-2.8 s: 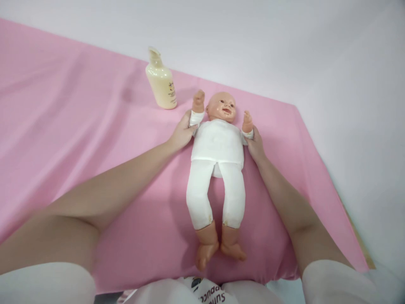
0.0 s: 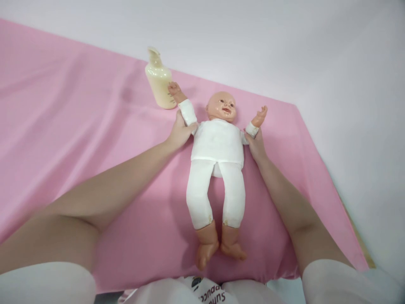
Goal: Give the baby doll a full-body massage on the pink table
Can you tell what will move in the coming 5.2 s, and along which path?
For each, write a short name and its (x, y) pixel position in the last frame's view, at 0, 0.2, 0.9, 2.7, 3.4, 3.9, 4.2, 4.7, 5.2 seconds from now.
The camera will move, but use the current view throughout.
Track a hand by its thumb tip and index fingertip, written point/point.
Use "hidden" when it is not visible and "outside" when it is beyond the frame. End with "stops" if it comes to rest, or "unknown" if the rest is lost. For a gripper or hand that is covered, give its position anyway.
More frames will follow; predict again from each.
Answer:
right hand: (244, 130)/(248, 118) (241, 131)/(253, 112) (242, 132)/(246, 123) (241, 133)/(243, 124) (243, 131)/(248, 125) (244, 131)/(247, 126) (244, 130)/(247, 126) (241, 135)/(241, 126) (241, 133)/(244, 128)

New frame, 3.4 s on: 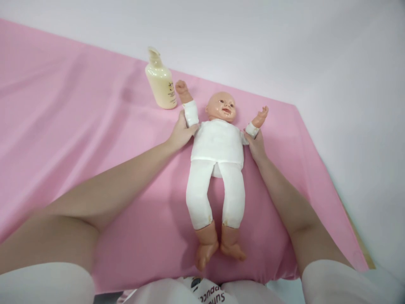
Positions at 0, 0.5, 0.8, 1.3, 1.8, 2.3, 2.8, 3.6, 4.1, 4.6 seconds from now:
left hand: (200, 125)/(192, 112) (198, 123)/(192, 113) (201, 124)/(197, 112) (204, 128)/(208, 117) (205, 127)/(202, 113) (202, 125)/(195, 111) (203, 125)/(199, 111) (204, 126)/(198, 110) (199, 123)/(189, 110) (200, 124)/(198, 111)

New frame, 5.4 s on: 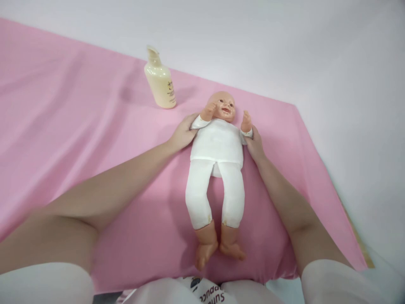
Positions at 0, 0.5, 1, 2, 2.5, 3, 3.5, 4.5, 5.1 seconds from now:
left hand: (202, 128)/(204, 114) (197, 120)/(191, 112) (199, 121)/(199, 110) (200, 122)/(196, 112) (195, 119)/(190, 110) (202, 125)/(203, 111) (202, 126)/(202, 113) unknown
right hand: (242, 135)/(242, 126) (245, 130)/(247, 126) (244, 130)/(246, 125) (244, 130)/(246, 128) (245, 128)/(253, 113) (242, 132)/(242, 125) (240, 133)/(242, 127) (244, 130)/(246, 124) (242, 137)/(240, 127)

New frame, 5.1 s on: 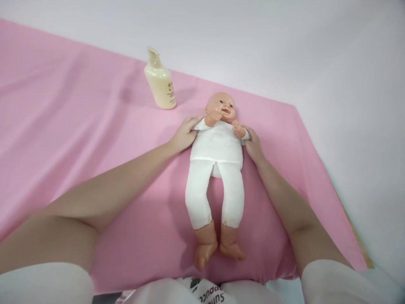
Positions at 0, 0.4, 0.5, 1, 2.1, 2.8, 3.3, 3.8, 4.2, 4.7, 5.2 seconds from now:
left hand: (199, 129)/(208, 118) (202, 124)/(197, 110) (197, 121)/(191, 110) (191, 115)/(186, 103) (200, 124)/(196, 110) unknown
right hand: (242, 138)/(239, 128) (243, 131)/(246, 127) (245, 129)/(253, 119) (251, 127)/(265, 115) (242, 131)/(248, 121) (245, 130)/(259, 120) (243, 132)/(246, 120) (239, 136)/(241, 123) (242, 131)/(256, 119) (243, 131)/(244, 121) (244, 132)/(245, 124)

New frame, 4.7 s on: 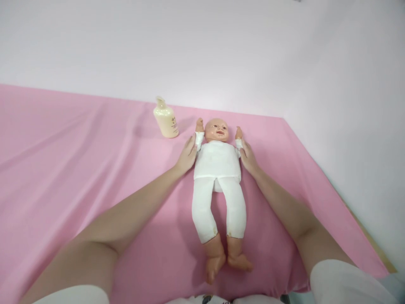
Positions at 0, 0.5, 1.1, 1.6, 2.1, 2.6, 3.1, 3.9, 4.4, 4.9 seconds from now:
left hand: (196, 144)/(196, 135) (195, 145)/(195, 139) (197, 146)/(194, 139) (204, 155)/(200, 141) (201, 148)/(189, 130) (198, 150)/(192, 136) unknown
right hand: (239, 147)/(239, 138) (240, 147)/(240, 141) (239, 147)/(242, 139) (237, 152)/(244, 143) (240, 148)/(246, 133) (238, 147)/(242, 137) (238, 148)/(252, 132) (240, 146)/(248, 132) (238, 148)/(243, 137) (240, 147)/(255, 132)

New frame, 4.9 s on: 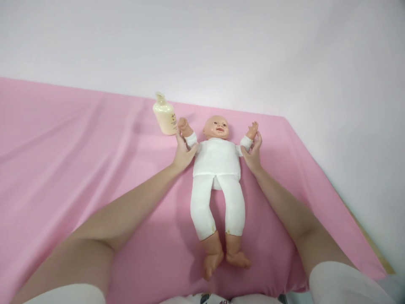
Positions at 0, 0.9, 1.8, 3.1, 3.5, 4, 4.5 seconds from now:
right hand: (240, 145)/(256, 130) (241, 146)/(248, 130) (239, 146)/(257, 131) (236, 148)/(240, 137) (238, 147)/(255, 131) (236, 152)/(248, 134) (236, 147)/(243, 133)

